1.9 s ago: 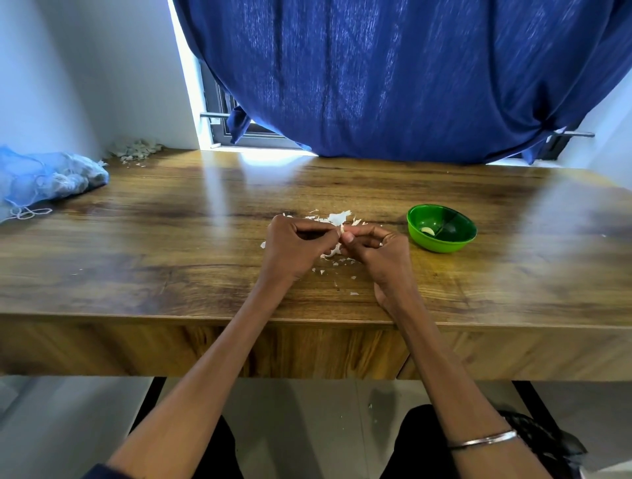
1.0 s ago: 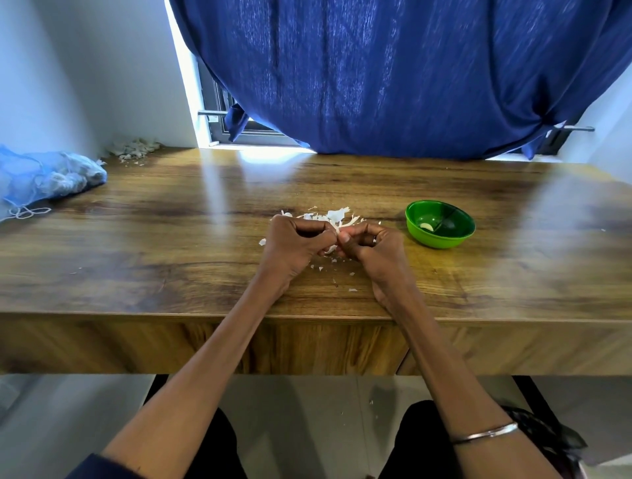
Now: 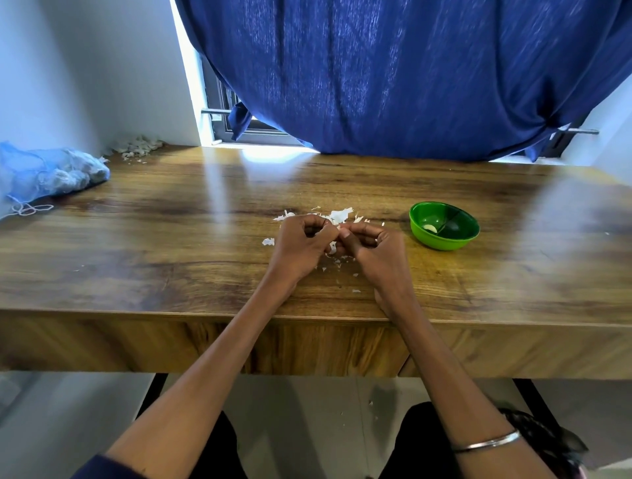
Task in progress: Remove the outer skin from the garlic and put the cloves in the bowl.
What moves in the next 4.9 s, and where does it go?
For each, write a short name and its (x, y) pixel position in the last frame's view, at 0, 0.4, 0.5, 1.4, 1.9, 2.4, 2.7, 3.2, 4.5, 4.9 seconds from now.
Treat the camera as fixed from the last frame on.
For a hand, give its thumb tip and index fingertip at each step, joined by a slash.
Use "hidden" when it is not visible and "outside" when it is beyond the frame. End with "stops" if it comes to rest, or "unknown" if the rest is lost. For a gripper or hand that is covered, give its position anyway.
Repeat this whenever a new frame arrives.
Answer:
small garlic clove: (340, 228) (345, 226) (344, 226) (342, 228) (348, 226) (341, 227) (337, 224) (345, 222) (352, 220) (434, 211)
left hand: (334, 229)/(340, 238) (335, 227)/(340, 222) (327, 229)/(338, 221) (336, 224)/(339, 224) (334, 229)/(333, 226) (340, 230)/(339, 219) (327, 227)/(332, 216) (335, 226)/(339, 217) (304, 233)/(328, 234) (307, 233)/(329, 224)
right hand: (341, 234)/(339, 227) (351, 228)/(350, 222) (349, 227)/(350, 221) (346, 230)/(345, 225) (354, 230)/(348, 220) (343, 234)/(345, 225) (348, 232)/(344, 221) (352, 222)/(349, 223) (356, 225)/(357, 214) (441, 201)/(440, 198)

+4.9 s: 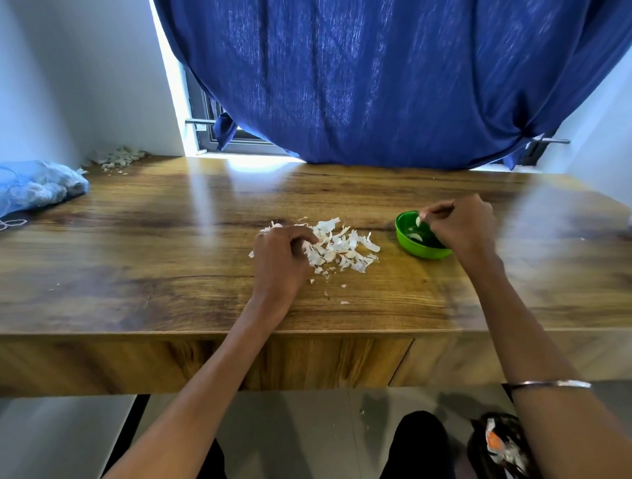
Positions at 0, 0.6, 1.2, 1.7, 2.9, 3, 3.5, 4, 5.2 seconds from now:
left hand: (295, 245)/(316, 236) (292, 246)/(311, 255) (320, 237)/(317, 236) (300, 243)/(318, 228) (316, 237)/(319, 215) (317, 238)/(321, 212) (325, 238)/(326, 233) (316, 231)/(328, 227) (329, 224)/(338, 223)
right hand: (425, 211)/(425, 208) (360, 230)/(356, 225) (334, 257)/(329, 248) (339, 229)/(340, 226) (337, 226)/(335, 217) (336, 227)/(336, 220) (334, 232)/(329, 226) (335, 229)/(329, 226) (335, 225)/(329, 230)

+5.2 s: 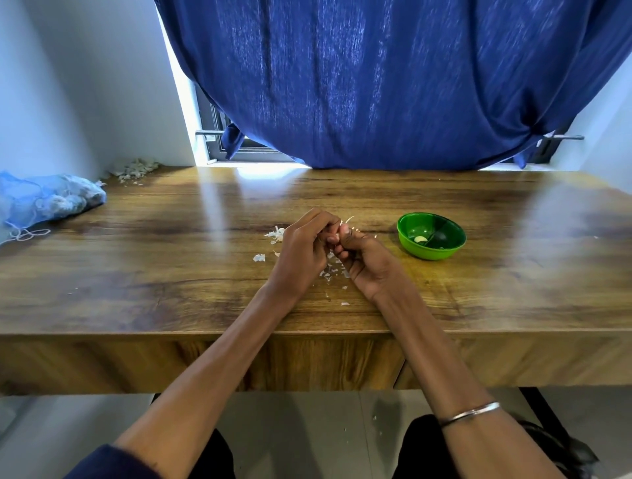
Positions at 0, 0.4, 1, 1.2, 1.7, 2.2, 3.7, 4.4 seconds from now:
garlic clove with a thin stem: (341, 227) (345, 229) (346, 231) (330, 229) (326, 233) (329, 238) (330, 245) (331, 240)
left hand: (328, 227)/(337, 226) (317, 238)/(335, 231) (319, 240)/(335, 236) (325, 232)/(324, 230) (323, 232)/(323, 227) (328, 238)/(328, 233) (334, 249)/(317, 256) (325, 240)/(329, 233)
right hand: (335, 228)/(329, 233) (338, 232)/(333, 233) (339, 234)/(333, 233) (335, 231)/(333, 228) (328, 238)/(330, 230) (326, 250)/(330, 237) (339, 262)/(332, 253) (337, 246)/(333, 245)

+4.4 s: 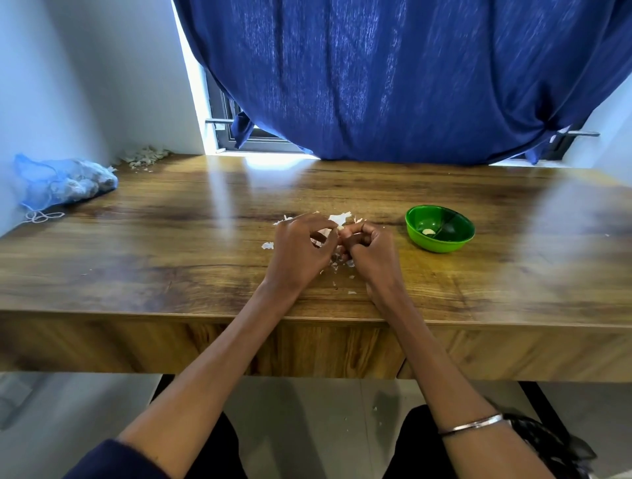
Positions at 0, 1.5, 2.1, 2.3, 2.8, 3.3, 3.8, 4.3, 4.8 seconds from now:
left hand: (333, 229)/(338, 222) (334, 229)/(340, 214) (325, 230)/(331, 225) (326, 234)/(333, 229) (324, 229)/(341, 220) (314, 226)/(331, 216) (320, 225)/(336, 211) (329, 225)/(332, 217) (335, 224)/(334, 222)
right hand: (345, 236)/(341, 235) (348, 224)/(345, 221) (337, 229)/(335, 229) (339, 233)/(335, 231) (341, 233)/(339, 233) (329, 234)/(330, 228) (342, 224)/(338, 219) (340, 221)/(340, 221) (342, 226)/(346, 224)

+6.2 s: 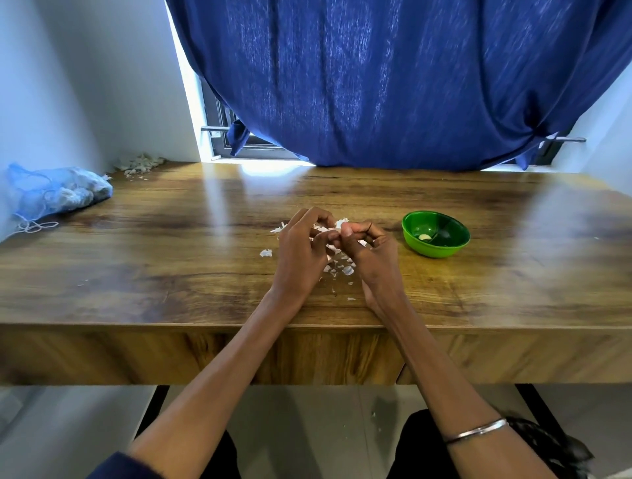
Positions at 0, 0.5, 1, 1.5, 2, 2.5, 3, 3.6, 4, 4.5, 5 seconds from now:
left hand: (326, 230)/(330, 223) (322, 238)/(332, 235) (321, 239)/(334, 234) (321, 232)/(331, 220) (313, 235)/(331, 227) (307, 231)/(324, 221) (324, 232)/(334, 224) (334, 227)/(337, 217) (334, 234)/(331, 223) (327, 230)/(331, 227) (330, 231)/(331, 231)
right hand: (340, 230)/(340, 230) (338, 235)/(340, 239) (340, 233)/(344, 238) (345, 230)/(345, 233) (340, 233)/(341, 236) (336, 235)/(332, 225) (345, 230)/(343, 222) (337, 237)/(339, 228) stops

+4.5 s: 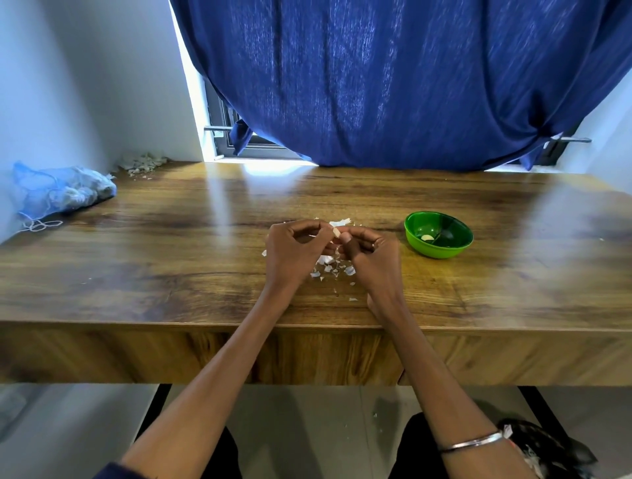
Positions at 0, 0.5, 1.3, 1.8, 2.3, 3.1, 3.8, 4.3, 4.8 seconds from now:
left hand: (329, 230)/(333, 227) (332, 231)/(333, 231) (327, 239)/(329, 239) (333, 238)/(336, 244) (309, 234)/(321, 229) (332, 227)/(334, 220) (320, 242)/(328, 237) (316, 241)/(330, 236) (318, 234)/(330, 223)
right hand: (342, 237)/(339, 228) (338, 240)/(340, 227) (335, 242)/(335, 230) (334, 237)/(337, 225) (341, 232)/(339, 226) (344, 235)/(340, 227) (335, 245)/(334, 241) (334, 240)/(333, 231) (338, 236)/(333, 234)

